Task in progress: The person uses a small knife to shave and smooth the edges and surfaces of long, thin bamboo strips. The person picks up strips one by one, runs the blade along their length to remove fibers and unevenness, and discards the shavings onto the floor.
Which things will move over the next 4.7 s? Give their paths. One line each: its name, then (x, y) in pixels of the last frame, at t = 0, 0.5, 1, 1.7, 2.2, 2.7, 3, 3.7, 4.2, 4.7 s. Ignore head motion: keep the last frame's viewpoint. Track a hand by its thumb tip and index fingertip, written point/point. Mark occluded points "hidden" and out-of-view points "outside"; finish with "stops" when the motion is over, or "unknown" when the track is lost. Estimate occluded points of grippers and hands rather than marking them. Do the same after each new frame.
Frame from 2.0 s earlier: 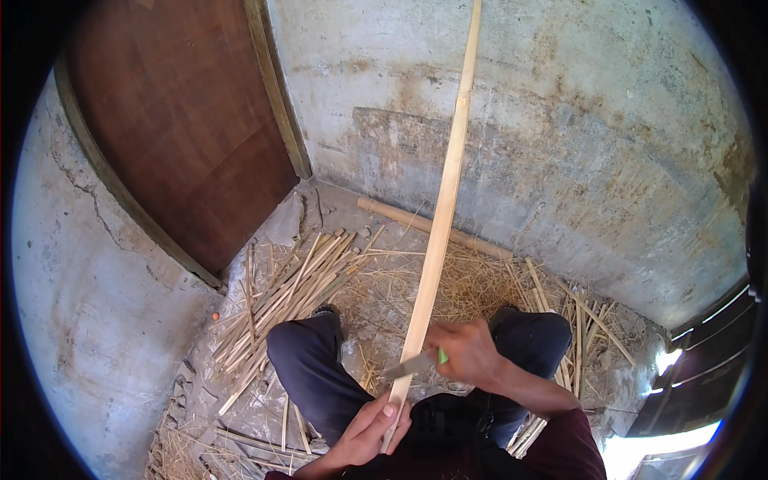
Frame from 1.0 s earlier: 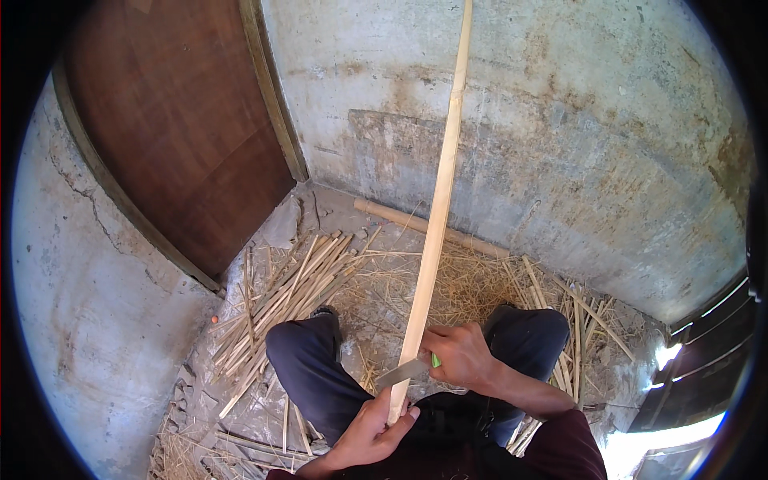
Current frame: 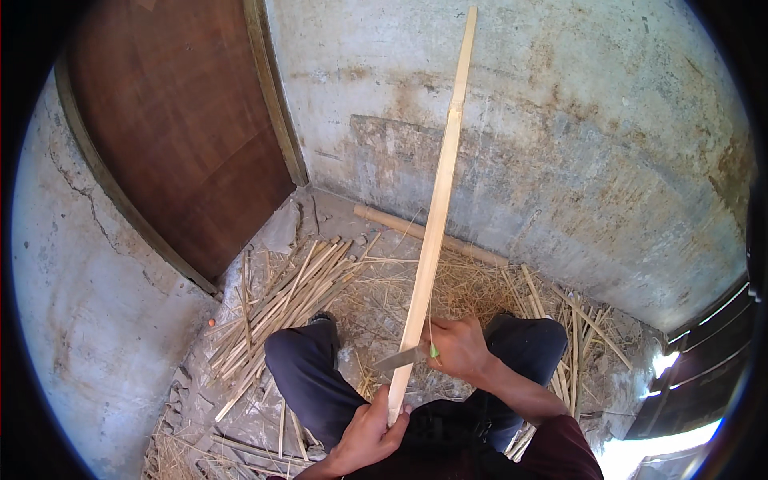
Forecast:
green-handled knife: (416, 354) (420, 352) (432, 298) (424, 337) (418, 331) (421, 291) (420, 293) (430, 267) (478, 179) (437, 261)
left hand: (408, 411)/(399, 399) (411, 412)/(395, 391) (409, 410)/(392, 398) (409, 409)/(390, 399) (405, 407)/(386, 398) (399, 402)/(379, 397) (398, 403)/(380, 394) (404, 405)/(388, 394) (398, 406)/(382, 395) (397, 400)/(380, 393)
right hand: (426, 346)/(428, 338) (427, 342)/(431, 335) (444, 298)/(444, 290) (436, 340)/(432, 329) (431, 327)/(431, 319) (438, 291)/(436, 287) (431, 299)/(429, 292) (434, 267)/(436, 264) (476, 185)/(474, 187) (444, 263)/(442, 260)

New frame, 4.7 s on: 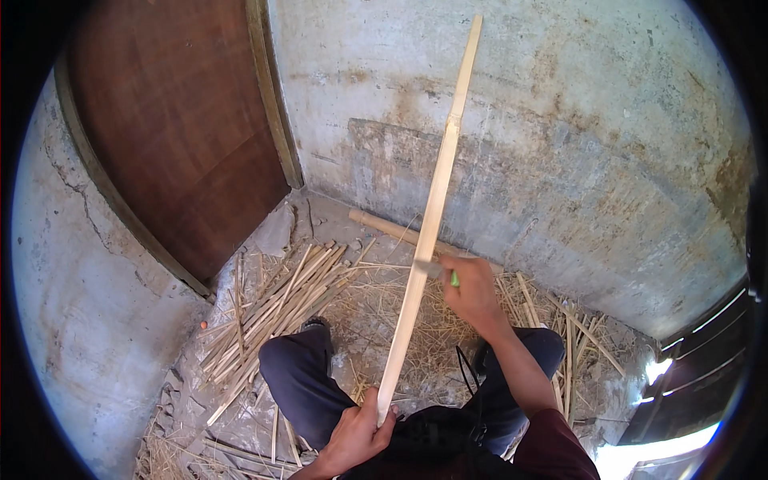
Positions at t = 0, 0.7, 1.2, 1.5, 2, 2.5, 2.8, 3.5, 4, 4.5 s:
green-handled knife: (439, 271) (400, 364) (402, 384) (404, 391) (412, 377) (428, 329) (420, 361) (439, 262) (436, 268) (434, 247)
left hand: (397, 411)/(380, 403) (394, 413)/(378, 399) (400, 424)/(393, 403) (406, 425)/(399, 410) (409, 426)/(398, 404) (407, 424)/(400, 411) (409, 427)/(398, 411) (405, 423)/(395, 407) (402, 423)/(395, 410) (397, 419)/(389, 406)
right hand: (447, 273)/(445, 270) (408, 358)/(409, 349) (410, 380)/(407, 366) (409, 386)/(409, 374) (415, 371)/(415, 358) (434, 333)/(432, 328) (426, 355)/(423, 346) (446, 263)/(439, 257) (442, 273)/(436, 265) (439, 249)/(440, 247)

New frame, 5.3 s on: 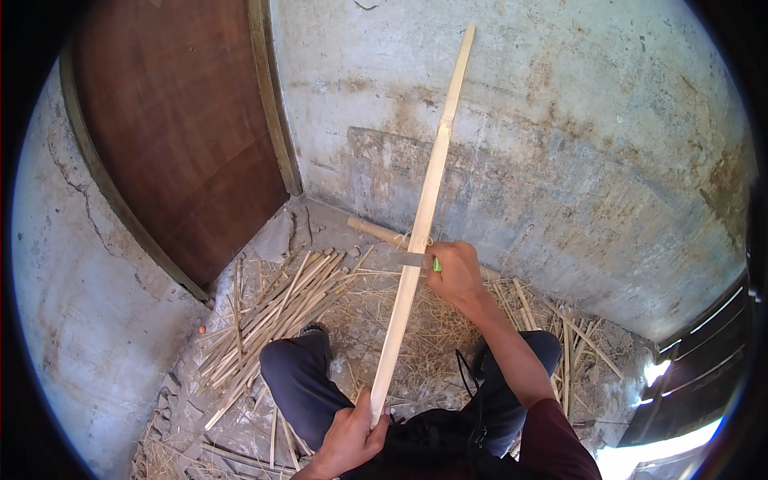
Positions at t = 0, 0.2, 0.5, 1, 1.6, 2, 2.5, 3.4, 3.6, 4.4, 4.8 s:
green-handled knife: (422, 260) (427, 250) (460, 206) (492, 224) (429, 262) (432, 225) (435, 195) (438, 160) (478, 144) (483, 294) (437, 289)
left hand: (390, 412)/(377, 401) (391, 412)/(378, 401) (390, 416)/(377, 396) (392, 411)/(376, 403) (398, 409)/(382, 401) (393, 406)/(380, 400) (384, 403)/(369, 395) (387, 402)/(372, 394) (387, 408)/(375, 394) (390, 408)/(391, 415) (394, 407)/(394, 409)
right hand: (432, 264)/(424, 258) (434, 253)/(431, 250) (459, 214)/(453, 210) (481, 229)/(478, 240) (436, 266)/(429, 258) (441, 232)/(432, 226) (445, 206)/(438, 202) (448, 171)/(444, 168) (463, 155)/(460, 161) (473, 281)/(482, 280) (449, 297)/(440, 289)

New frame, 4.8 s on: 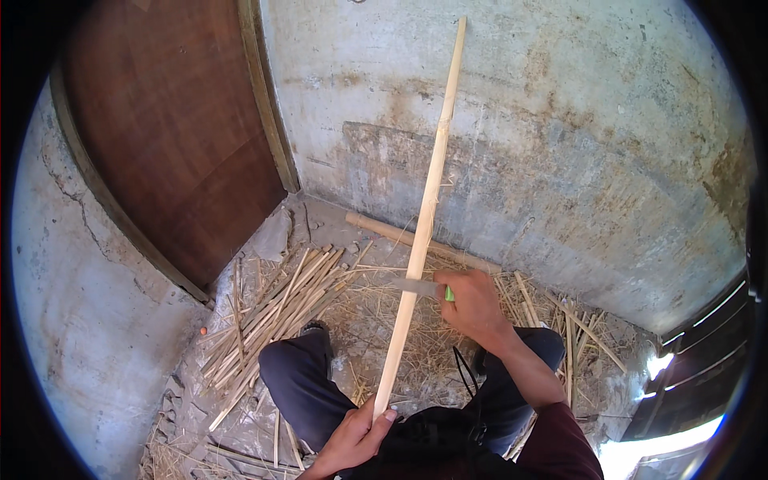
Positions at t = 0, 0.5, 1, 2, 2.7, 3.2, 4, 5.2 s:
green-handled knife: (433, 289) (424, 253) (414, 259) (416, 279) (418, 295) (406, 329) (417, 276) (469, 273)
left hand: (391, 411)/(391, 412) (389, 413)/(387, 408) (384, 409)/(379, 398) (387, 408)/(379, 397) (395, 412)/(383, 402) (394, 411)/(379, 404) (391, 407)/(374, 402) (405, 419)/(395, 406)
right hand: (445, 297)/(436, 290) (431, 260)/(422, 252) (422, 264)/(416, 260) (423, 275)/(420, 273) (425, 300)/(424, 296) (419, 323)/(414, 319) (429, 276)/(426, 273) (459, 279)/(458, 282)

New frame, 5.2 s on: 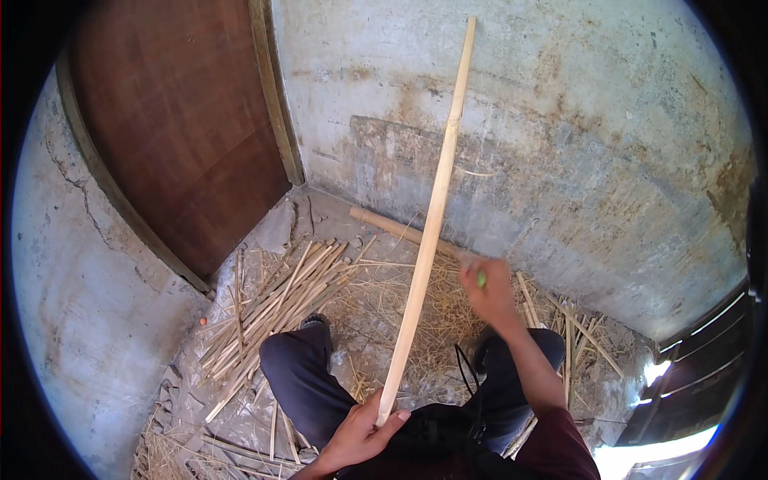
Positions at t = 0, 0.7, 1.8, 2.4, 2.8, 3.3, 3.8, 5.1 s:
long pale bamboo strip: (433, 222) (432, 228) (430, 225) (430, 225) (425, 223) (422, 219) (432, 217) (413, 208)
green-handled knife: (474, 270) (411, 369) (429, 299) (427, 306) (427, 270) (432, 229) (466, 162) (441, 223)
left hand: (406, 414)/(396, 401) (413, 421)/(401, 404) (412, 418)/(398, 409) (411, 419)/(397, 410) (411, 415)/(396, 404) (402, 415)/(396, 386) (407, 418)/(402, 392) (372, 387)/(336, 360)
right hand: (463, 276)/(463, 279) (423, 367)/(419, 354) (440, 303)/(435, 297) (433, 306)/(429, 300) (438, 273)/(426, 264) (439, 235)/(427, 226) (465, 163)/(462, 170) (404, 241)/(407, 231)

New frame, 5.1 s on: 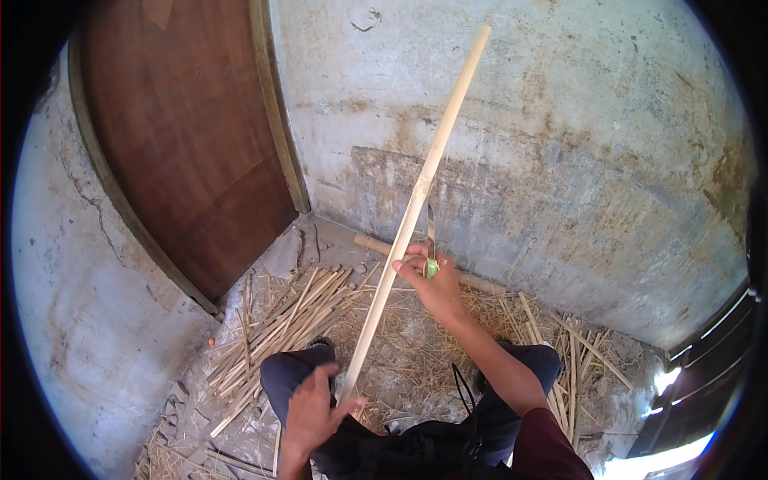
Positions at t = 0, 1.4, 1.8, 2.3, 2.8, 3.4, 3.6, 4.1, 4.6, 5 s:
long pale bamboo strip: (404, 233) (386, 246) (408, 246) (419, 245) (421, 246) (428, 244) (434, 244) (444, 245) (442, 247) (445, 254)
green-handled knife: (431, 246) (453, 294) (397, 333) (407, 331) (415, 333) (398, 358) (402, 358) (426, 330) (430, 315) (434, 302)
left hand: (367, 398)/(334, 373) (355, 351)/(364, 369) (366, 351)/(374, 369) (371, 355)/(381, 381) (374, 359)/(383, 385) (390, 375)/(386, 364) (391, 377)/(386, 364) (393, 384)/(384, 384) (388, 387)/(377, 387) (386, 394)/(375, 392)
right hand: (396, 263)/(400, 254) (444, 315)/(457, 300) (403, 350)/(404, 337) (413, 346)/(412, 333) (419, 349)/(419, 338) (403, 368)/(410, 364) (408, 367)/(414, 365) (445, 335)/(452, 338) (438, 326)/(440, 323) (451, 304)/(446, 296)

